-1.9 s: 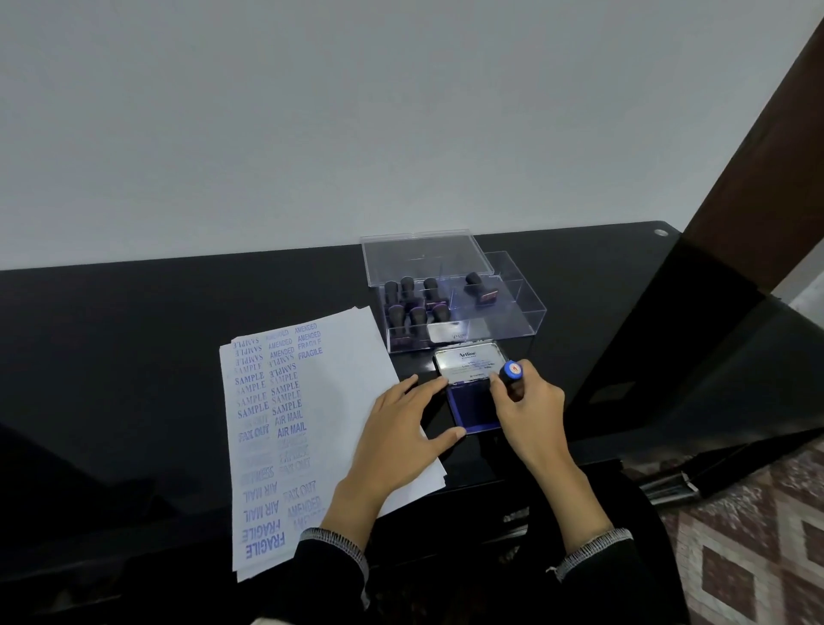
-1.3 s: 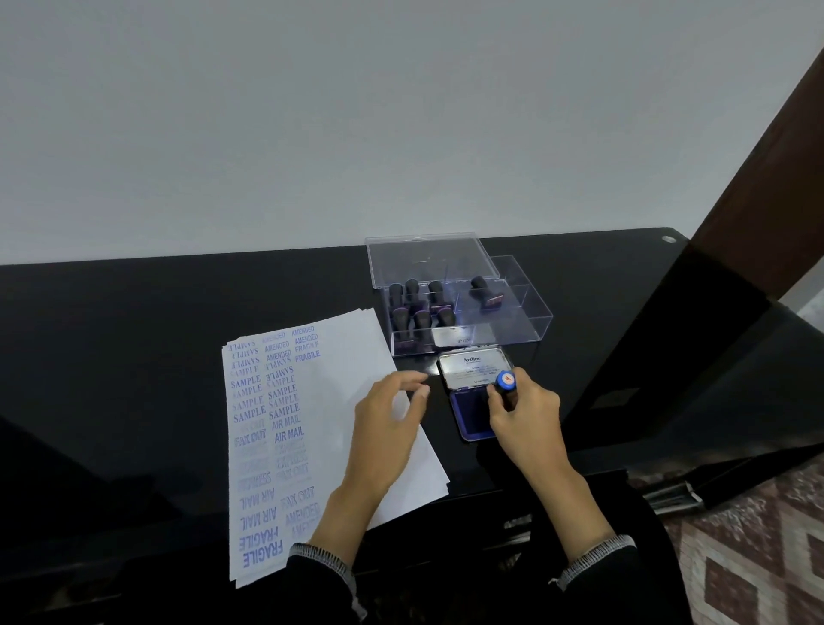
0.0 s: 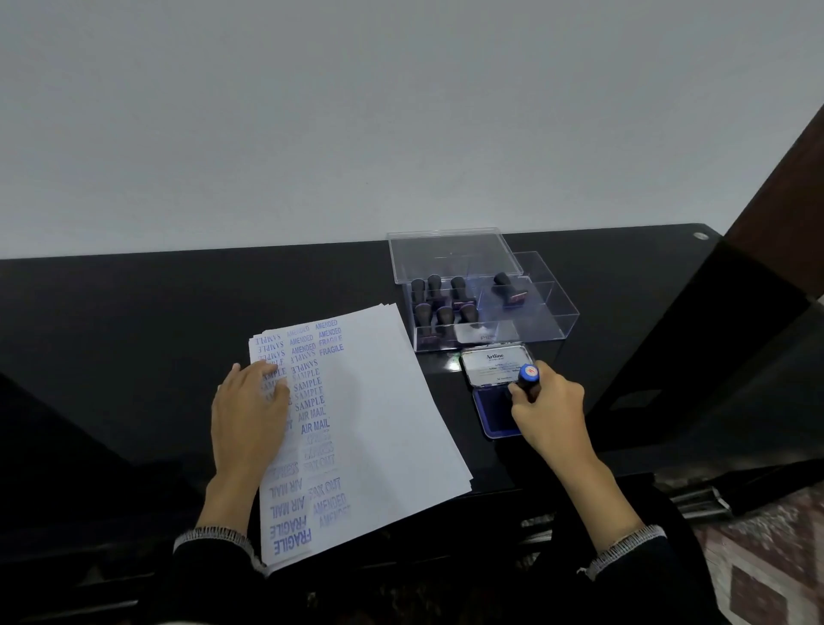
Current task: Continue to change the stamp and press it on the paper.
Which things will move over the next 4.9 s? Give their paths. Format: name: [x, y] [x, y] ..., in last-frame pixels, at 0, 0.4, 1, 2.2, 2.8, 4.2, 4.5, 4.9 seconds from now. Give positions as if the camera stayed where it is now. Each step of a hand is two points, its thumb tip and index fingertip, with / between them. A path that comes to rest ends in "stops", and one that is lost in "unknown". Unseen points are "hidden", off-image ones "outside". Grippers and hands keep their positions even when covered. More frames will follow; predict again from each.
black stamp with blue cap: [528, 383] [527, 380] [527, 378] [526, 380] [498, 361] [339, 343] stops
left hand: [281, 381]/[271, 365] [281, 381]/[272, 365] [281, 381]/[272, 365] [281, 380]/[274, 366] [283, 379]/[277, 367] [305, 378]/[307, 350] [306, 379]/[308, 355] [306, 380]/[308, 357]
right hand: [516, 384]/[519, 379] [516, 384]/[516, 378] [515, 382]/[516, 373] [515, 386]/[516, 380] [480, 362]/[485, 362] [324, 343]/[335, 347] stops

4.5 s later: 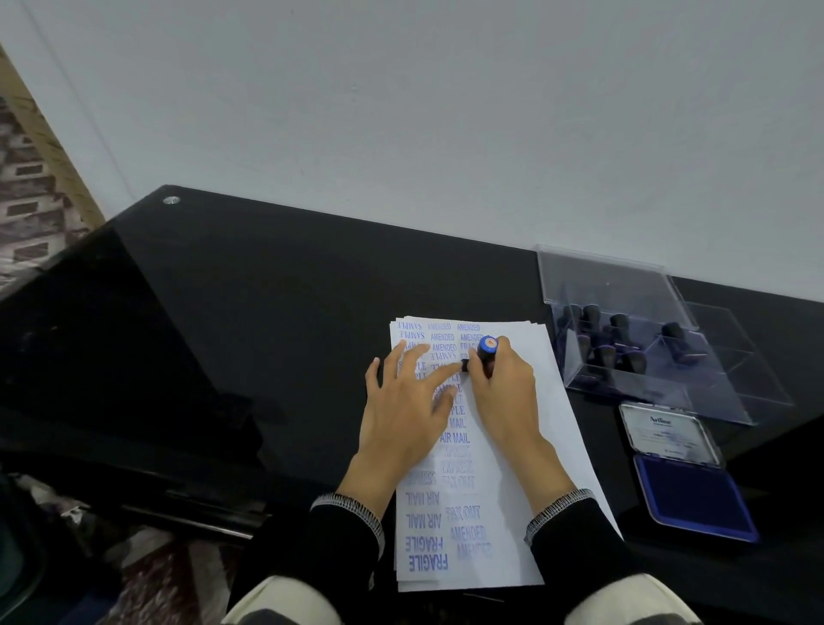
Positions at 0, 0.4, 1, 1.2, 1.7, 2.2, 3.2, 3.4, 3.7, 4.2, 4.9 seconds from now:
black stamp with blue cap: [485, 356] [483, 356] [482, 352] [483, 352] [483, 353] [484, 356] [484, 354] [484, 354] [483, 354] [541, 357] [616, 414]
left hand: [450, 384]/[454, 359] [450, 385]/[454, 361] [416, 365]/[381, 345] [424, 369]/[384, 348] [435, 372]/[398, 347] stops
right hand: [472, 351]/[481, 358] [469, 352]/[479, 356] [466, 352]/[477, 355] [465, 352]/[476, 352] [467, 352]/[477, 352] [466, 352]/[476, 357] [467, 353]/[477, 354] [466, 352]/[475, 354] [467, 353]/[476, 355] [527, 349]/[526, 363] [587, 409]/[596, 399]

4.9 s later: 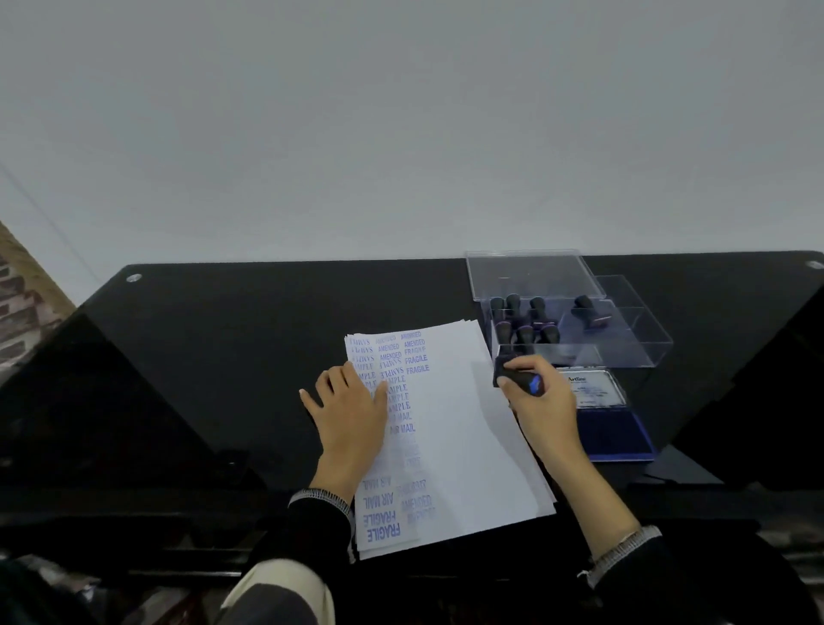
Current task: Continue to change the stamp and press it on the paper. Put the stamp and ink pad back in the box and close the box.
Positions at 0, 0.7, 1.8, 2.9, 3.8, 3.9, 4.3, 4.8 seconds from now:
black stamp with blue cap: [519, 379] [611, 295] [588, 308] stops
Artline blue ink pad tin: [605, 414] [605, 414] [605, 414] [518, 396] [638, 314] [642, 310] [621, 319] [605, 338]
left hand: [381, 379]/[345, 364] [435, 388]/[423, 369] [445, 384]/[454, 375] [484, 390]/[489, 372] [518, 373]/[509, 333] [519, 378]/[510, 334] stops
right hand: [502, 381]/[505, 370] [617, 292]/[621, 274] [608, 302]/[599, 298] [564, 377]/[545, 358] [668, 314]/[690, 298] [672, 310]/[692, 293] [646, 307]/[653, 289] [630, 324]/[646, 330]

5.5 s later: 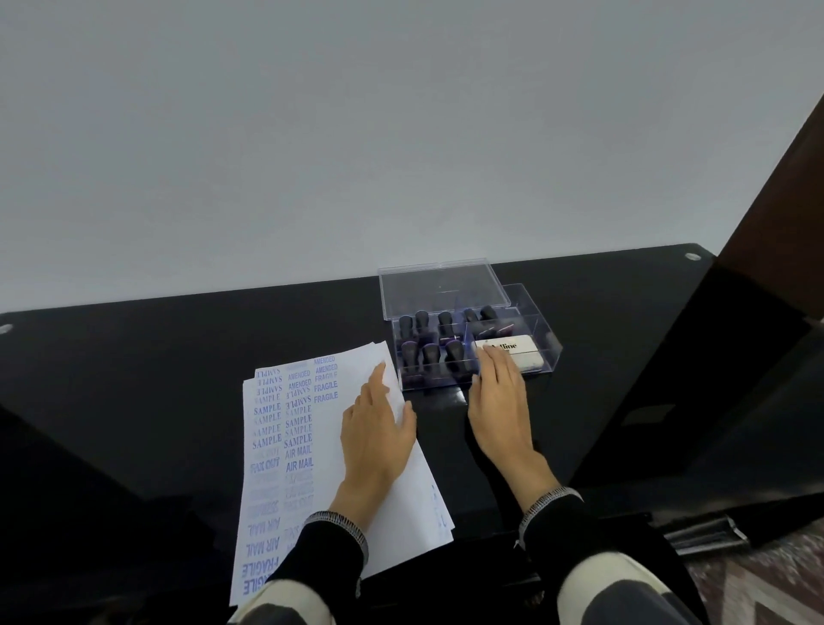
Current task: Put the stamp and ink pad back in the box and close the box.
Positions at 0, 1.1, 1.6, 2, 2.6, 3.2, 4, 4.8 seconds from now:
clear plastic stamp box: [472, 340] [472, 340] [472, 340] [472, 340] [472, 340] [472, 340] [474, 339] [444, 283]
clear plastic box lid: [442, 289] [438, 271] [452, 281] [484, 329] [477, 324] [473, 323] [426, 267] [426, 267]
left hand: [406, 400]/[382, 364] [364, 279]/[373, 279] [362, 295]/[376, 296] [400, 365]/[412, 369] [404, 368]/[411, 361] [398, 366]/[405, 360] [339, 407]/[329, 391] [338, 407]/[327, 389]
right hand: [479, 379]/[481, 350] [475, 395]/[479, 355] [483, 384]/[479, 343] [539, 379]/[535, 355] [537, 355]/[535, 337] [532, 351]/[532, 337] [452, 387]/[457, 347] [428, 318]/[424, 282]

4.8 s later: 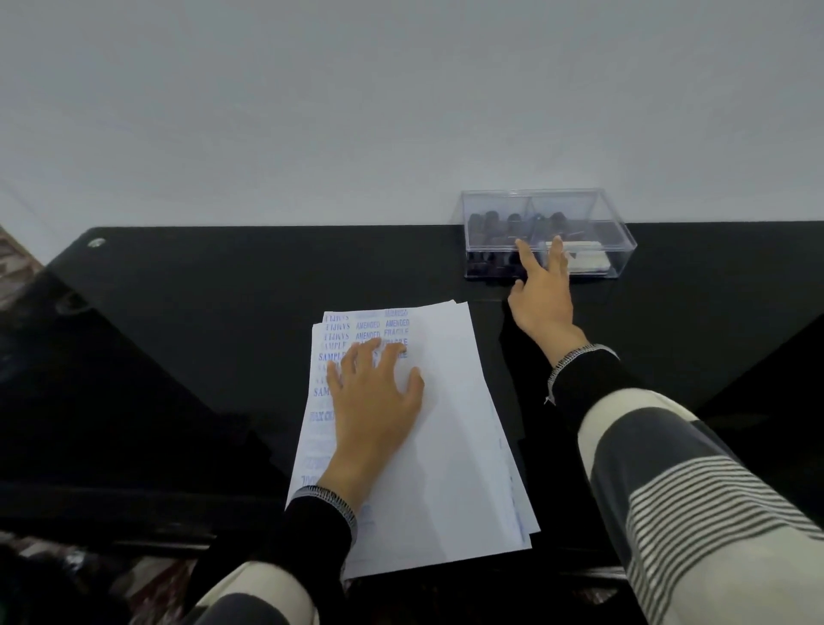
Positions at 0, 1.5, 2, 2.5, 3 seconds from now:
stack of stamped white paper: [407, 432] [383, 272] [396, 297] [393, 305] [397, 285]
left hand: [412, 369]/[400, 347] [269, 225]/[278, 208] [322, 314]/[324, 293] [328, 316]/[314, 292] [343, 298]/[323, 271]
right hand: [522, 281]/[523, 236] [498, 236]/[492, 218] [473, 335]/[476, 308] [467, 319]/[480, 300] [494, 314]/[491, 303]

